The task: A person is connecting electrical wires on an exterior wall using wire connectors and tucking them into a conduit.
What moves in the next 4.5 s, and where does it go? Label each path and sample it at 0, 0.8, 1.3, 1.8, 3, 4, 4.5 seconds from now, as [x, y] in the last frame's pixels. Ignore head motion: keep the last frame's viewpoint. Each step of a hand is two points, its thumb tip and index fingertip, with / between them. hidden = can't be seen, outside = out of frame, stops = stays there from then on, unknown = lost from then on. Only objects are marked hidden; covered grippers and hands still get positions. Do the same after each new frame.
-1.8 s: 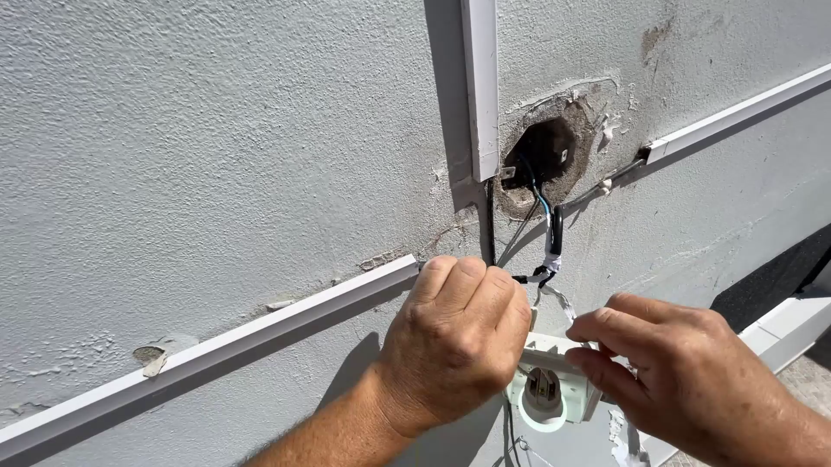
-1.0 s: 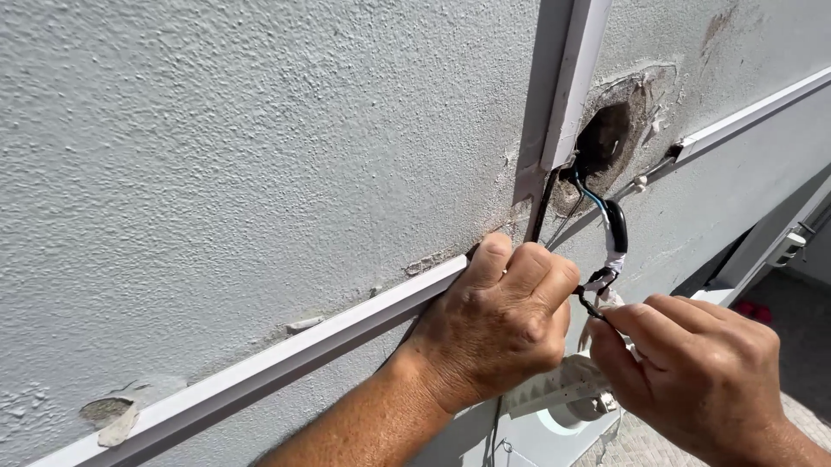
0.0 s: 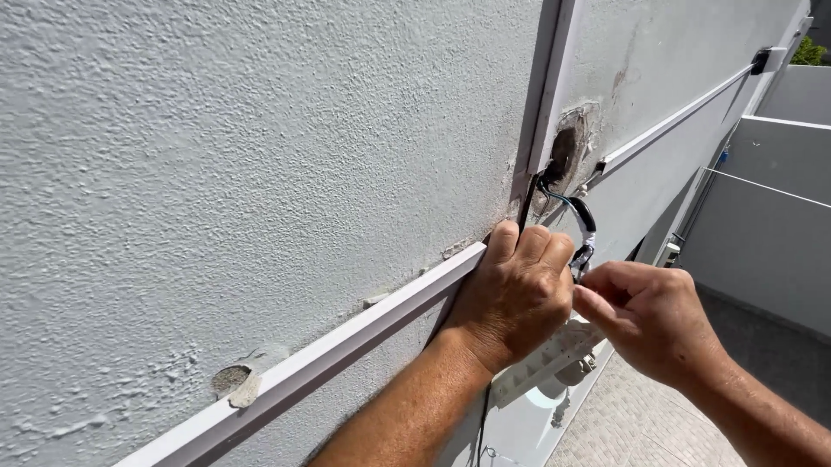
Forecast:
left hand: [549, 264]/[550, 283] [541, 255]/[563, 247] [550, 246]/[555, 260] [538, 265]/[549, 279] [607, 235]/[597, 231] [613, 227]/[602, 218] [616, 236]/[603, 232]
right hand: [571, 293]/[586, 313] [574, 277]/[583, 282] [562, 264]/[574, 275] [574, 273]/[591, 276] [589, 249]/[579, 262] [593, 246]/[577, 250] [593, 269]/[582, 269]

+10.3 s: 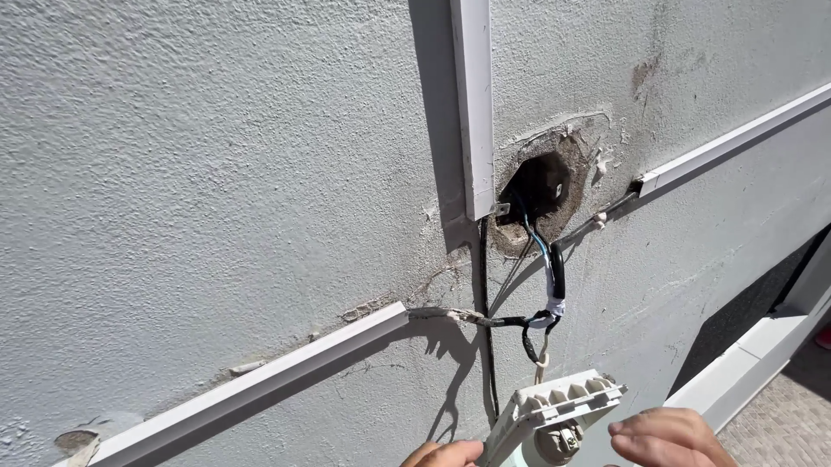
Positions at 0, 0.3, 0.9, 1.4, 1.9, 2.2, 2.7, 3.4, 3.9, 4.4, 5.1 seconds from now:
bundle of black and blue wires with white tape: [554, 306] [560, 311] [581, 305] [592, 304] [584, 317] [593, 308] [593, 303] [594, 299] [602, 291] [602, 289] [604, 304]
left hand: [473, 453]/[488, 429] [509, 342]/[511, 360] [509, 323]/[504, 356] [536, 303]/[532, 288] [529, 335]/[527, 329] [516, 338]/[525, 330] [539, 319]/[530, 317] [527, 330]/[528, 314] [520, 341]/[529, 318] [526, 349]/[531, 319] [520, 351]/[529, 324]
right hand: [609, 434]/[628, 409] [565, 334]/[579, 330] [553, 328]/[566, 342] [560, 325]/[563, 331] [562, 320]/[559, 326] [577, 314]/[570, 322] [576, 312]/[566, 320] [552, 323]/[580, 328] [580, 316]/[579, 319] [568, 313]/[585, 315] [603, 328]/[587, 306]

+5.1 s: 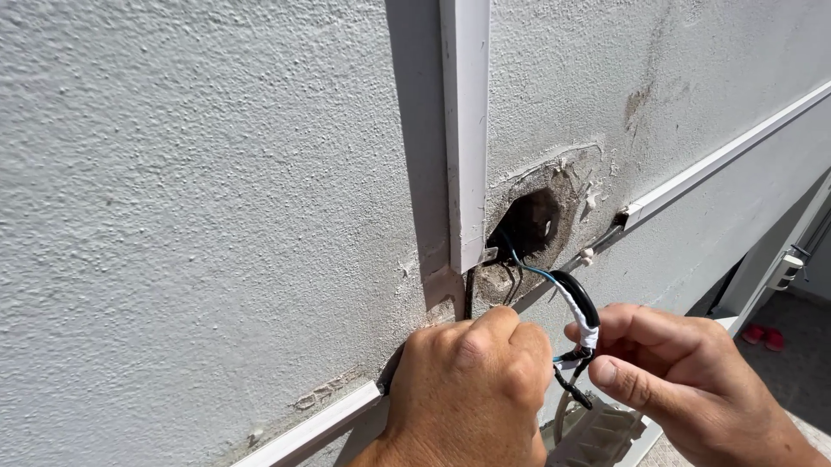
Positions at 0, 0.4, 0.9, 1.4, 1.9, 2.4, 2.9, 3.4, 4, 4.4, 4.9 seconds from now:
bundle of black and blue wires with white tape: [588, 337] [574, 349] [573, 357] [569, 356] [593, 349] [565, 350] [545, 338] [547, 339] [561, 346] [577, 359] [577, 364]
left hand: [506, 403]/[517, 373] [562, 391]/[533, 367] [560, 381]/[528, 383] [551, 377]/[533, 382] [621, 369]/[582, 351] [572, 361]/[557, 344] [558, 352]/[550, 351] [552, 357]/[547, 350] [553, 364]/[545, 373] [564, 374]/[556, 375] [572, 377]/[551, 383]
right hand: [594, 371]/[574, 343] [574, 368]/[606, 384] [576, 384]/[576, 387] [585, 353]/[575, 368] [597, 354]/[578, 354] [565, 359]/[572, 360] [593, 341]/[602, 328] [571, 338]/[597, 334] [588, 341]/[637, 357] [606, 354]/[631, 368] [609, 354]/[629, 358]

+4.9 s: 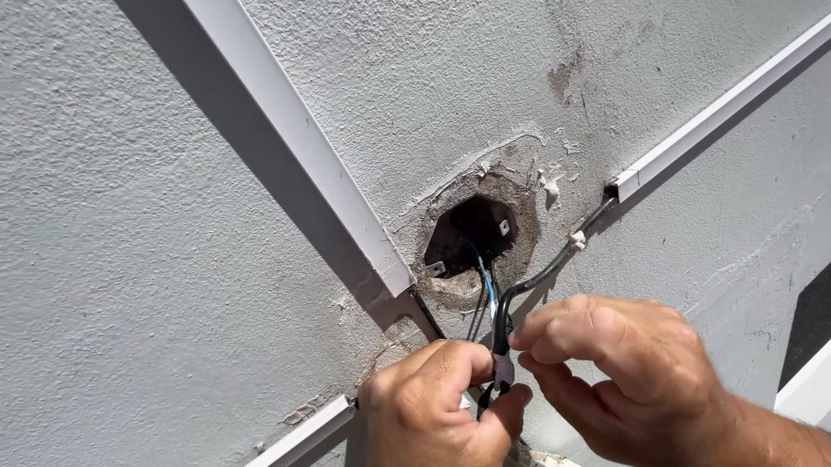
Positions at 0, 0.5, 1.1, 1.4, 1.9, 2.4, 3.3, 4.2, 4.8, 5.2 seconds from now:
bundle of black and blue wires with white tape: [503, 368] [468, 363] [479, 377] [499, 373] [462, 336] [463, 319] [479, 321] [473, 331] stops
left hand: [516, 379]/[486, 387] [490, 382]/[471, 386] [491, 403]/[467, 388] [505, 396]/[472, 388] [471, 355]/[459, 352] [463, 341]/[468, 292] [478, 341]/[509, 312] [503, 343]/[521, 309] [494, 355]/[524, 307] [488, 364]/[526, 304]
right hand: [524, 357]/[539, 360] outside/[467, 375] [493, 360]/[480, 369] [528, 368]/[543, 349] [521, 317]/[529, 299] [526, 233]/[505, 236] [549, 247]/[524, 254] [480, 332]/[517, 324] [484, 328]/[532, 326] [483, 334]/[530, 328]

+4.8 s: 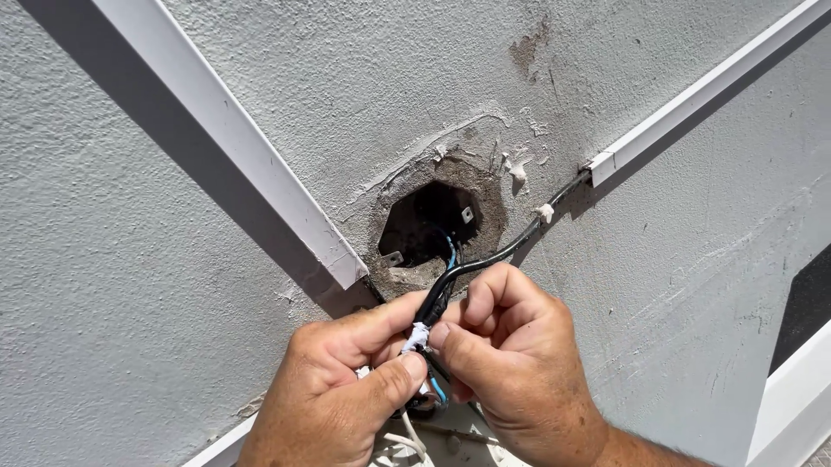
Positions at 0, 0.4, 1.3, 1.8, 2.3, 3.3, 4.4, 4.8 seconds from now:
bundle of black and blue wires with white tape: [418, 336] [418, 337] [422, 338] [433, 355] [434, 362] [430, 351] stops
left hand: [428, 360]/[467, 308] [424, 368]/[468, 305] [425, 371]/[462, 291] [432, 378]/[446, 297] [425, 388]/[447, 305] [421, 395]/[463, 321] [424, 394]/[456, 313] [416, 397]/[458, 321]
right hand: [432, 328]/[480, 325] [432, 334]/[481, 327] [437, 345]/[482, 327] [450, 361]/[483, 342] [448, 358]/[481, 337] [440, 348]/[462, 336] [452, 342]/[476, 316] [435, 351]/[477, 334]

